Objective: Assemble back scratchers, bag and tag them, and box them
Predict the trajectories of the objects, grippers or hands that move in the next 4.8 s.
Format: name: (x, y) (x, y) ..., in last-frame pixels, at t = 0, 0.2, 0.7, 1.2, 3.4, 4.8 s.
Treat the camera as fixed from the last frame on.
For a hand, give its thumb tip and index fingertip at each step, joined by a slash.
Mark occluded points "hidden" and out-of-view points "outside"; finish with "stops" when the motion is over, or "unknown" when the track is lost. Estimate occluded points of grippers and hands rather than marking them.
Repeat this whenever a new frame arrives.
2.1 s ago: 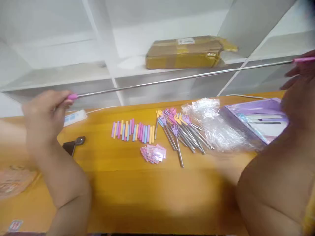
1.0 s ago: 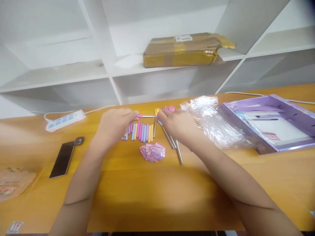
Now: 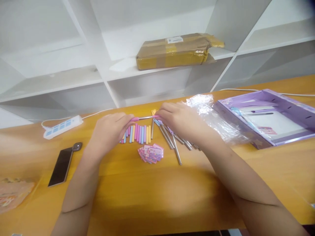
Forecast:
pink telescopic back scratcher: (145, 118) (145, 118) (151, 94) (173, 86) (139, 114) (132, 108)
left hand: (135, 123)/(133, 122) (134, 123)/(133, 122) (92, 109)/(94, 107) (86, 106)/(89, 106) (126, 117)/(123, 120) (124, 118)/(133, 116)
right hand: (159, 117)/(162, 120) (162, 116)/(163, 119) (216, 78)/(211, 79) (269, 79)/(253, 67) (167, 111)/(163, 114) (216, 98)/(218, 104)

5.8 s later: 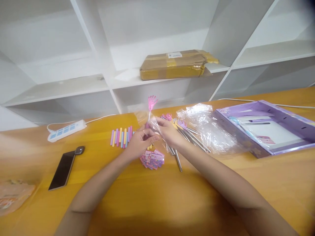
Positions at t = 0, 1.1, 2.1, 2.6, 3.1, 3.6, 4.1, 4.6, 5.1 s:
pink telescopic back scratcher: (150, 119) (155, 131) (157, 131) (157, 133) (157, 135) (146, 127) (135, 125) (135, 126) (137, 124)
clear plastic bag: (148, 119) (109, 115) (120, 121) (117, 122) (114, 120) (117, 116) (105, 120) (108, 121) (107, 118)
left hand: (161, 136)/(155, 142) (119, 111)/(120, 116) (135, 124)/(137, 121) (132, 122)/(132, 120) (133, 124)/(134, 121) (136, 122)/(135, 122) (142, 122)/(144, 123) (144, 124)/(151, 125) (149, 131)/(155, 130)
right hand: (148, 125)/(149, 128) (159, 133)/(166, 143) (158, 131)/(147, 123) (159, 132)/(147, 124) (160, 134)/(146, 126) (155, 133)/(150, 124) (154, 128)/(151, 125) (155, 128)/(154, 116) (158, 126)/(156, 114)

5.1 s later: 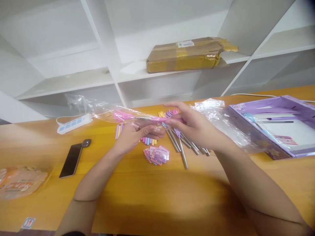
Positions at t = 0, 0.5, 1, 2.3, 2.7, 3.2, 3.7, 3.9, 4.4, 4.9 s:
pink telescopic back scratcher: (142, 118) (141, 117) (140, 117) (143, 113) (153, 153) (156, 160) (156, 163) (152, 178) (152, 174) (155, 182)
clear plastic bag: (111, 111) (108, 107) (114, 107) (139, 108) (150, 146) (154, 156) (155, 159) (151, 175) (152, 174) (156, 187)
left hand: (155, 126)/(161, 125) (142, 112)/(143, 117) (144, 115)/(146, 120) (163, 135)/(160, 140) (167, 177)/(168, 176) (165, 184)/(169, 173) (159, 179)/(164, 173) (137, 151)/(143, 152) (137, 144)/(136, 140) (147, 150)/(145, 148)
right hand: (164, 121)/(162, 108) (164, 128)/(158, 119) (170, 131)/(165, 128) (159, 130)/(165, 129) (162, 173)/(162, 176) (166, 184)/(164, 196) (167, 194)/(168, 199) (164, 212)/(172, 210) (162, 204)/(170, 205) (165, 159)/(167, 157)

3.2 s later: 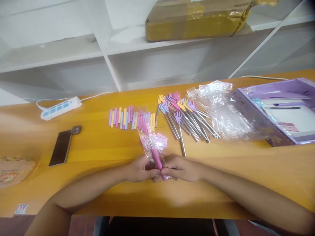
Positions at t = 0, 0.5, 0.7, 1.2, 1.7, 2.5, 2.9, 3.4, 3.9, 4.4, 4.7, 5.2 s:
pink telescopic back scratcher: (153, 148) (153, 151) (148, 167) (148, 163) (151, 171) (154, 179) (156, 188) (158, 192) stops
clear plastic bag: (151, 144) (151, 148) (147, 164) (148, 162) (152, 175) (154, 179) (156, 184) (157, 188) (159, 188) stops
small pink and purple paper tag: hidden hidden hidden hidden (157, 140) (160, 137) (155, 154) (161, 164) (162, 156) (166, 153) (170, 141) (179, 140)
left hand: (162, 173)/(166, 161) (156, 169)/(161, 161) (132, 140)/(139, 140) (132, 132)/(130, 128) (143, 138)/(141, 136) (148, 148)/(150, 138) (152, 157)/(157, 144) (152, 155)/(155, 137) (152, 161)/(158, 140) unknown
right hand: (163, 174)/(160, 184) (163, 183)/(164, 186) (159, 198)/(167, 195) (158, 191)/(165, 190) (162, 147)/(165, 145) (167, 140)/(170, 142) (163, 153)/(161, 153) (164, 162)/(167, 163) (167, 153)/(167, 155) (163, 155)/(169, 155) (166, 143)/(173, 146) (174, 143)/(176, 153)

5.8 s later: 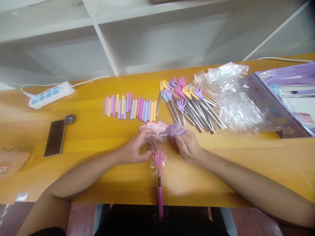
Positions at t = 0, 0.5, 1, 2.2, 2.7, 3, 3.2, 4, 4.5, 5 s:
small pink and purple paper tag: (176, 130) (166, 130) (162, 130) (160, 136) (159, 140) (157, 141) (157, 143) stops
left hand: (153, 155)/(159, 137) (153, 155)/(159, 135) (153, 157)/(160, 135) (154, 159)/(161, 133) (154, 159)/(161, 133) (156, 156)/(156, 128) (155, 155)/(160, 133) (154, 146)/(155, 142) (155, 145)/(155, 140) (156, 149)/(155, 145)
right hand: (177, 137)/(169, 142) (172, 133)/(171, 130) (169, 134)/(169, 130) (169, 135)/(165, 132) (167, 138)/(164, 128) (164, 139)/(162, 134) (164, 144)/(160, 143) (161, 147)/(163, 141) (161, 147)/(169, 149) (162, 150)/(169, 155)

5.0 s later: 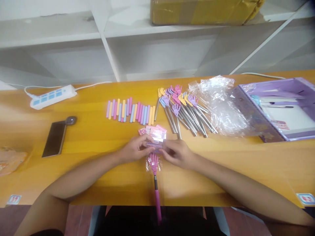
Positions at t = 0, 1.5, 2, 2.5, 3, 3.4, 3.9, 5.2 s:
pink telescopic back scratcher: (156, 186) (272, 115) (276, 114) stops
clear plastic bag: (156, 181) (270, 112) (276, 112) stops
purple telescopic back scratcher: (199, 106) (199, 106) (199, 106) (202, 105) (237, 98) outside hidden (194, 55)
purple handle sleeve: (108, 109) (108, 109) (108, 109) (108, 109) (103, 107) (95, 83) (128, 88) (93, 76)
left hand: (154, 150)/(153, 146) (153, 153)/(159, 152) (152, 149)/(154, 154) (112, 109)/(111, 107) (104, 109)/(100, 102) (97, 90)/(98, 87) (120, 97)/(140, 81) (89, 86)/(107, 69)
right hand: (160, 151)/(166, 156) (269, 95)/(269, 96) (201, 105)/(209, 108) (195, 113)/(209, 113) (222, 91)/(240, 99) (307, 25)/(283, 56) unknown

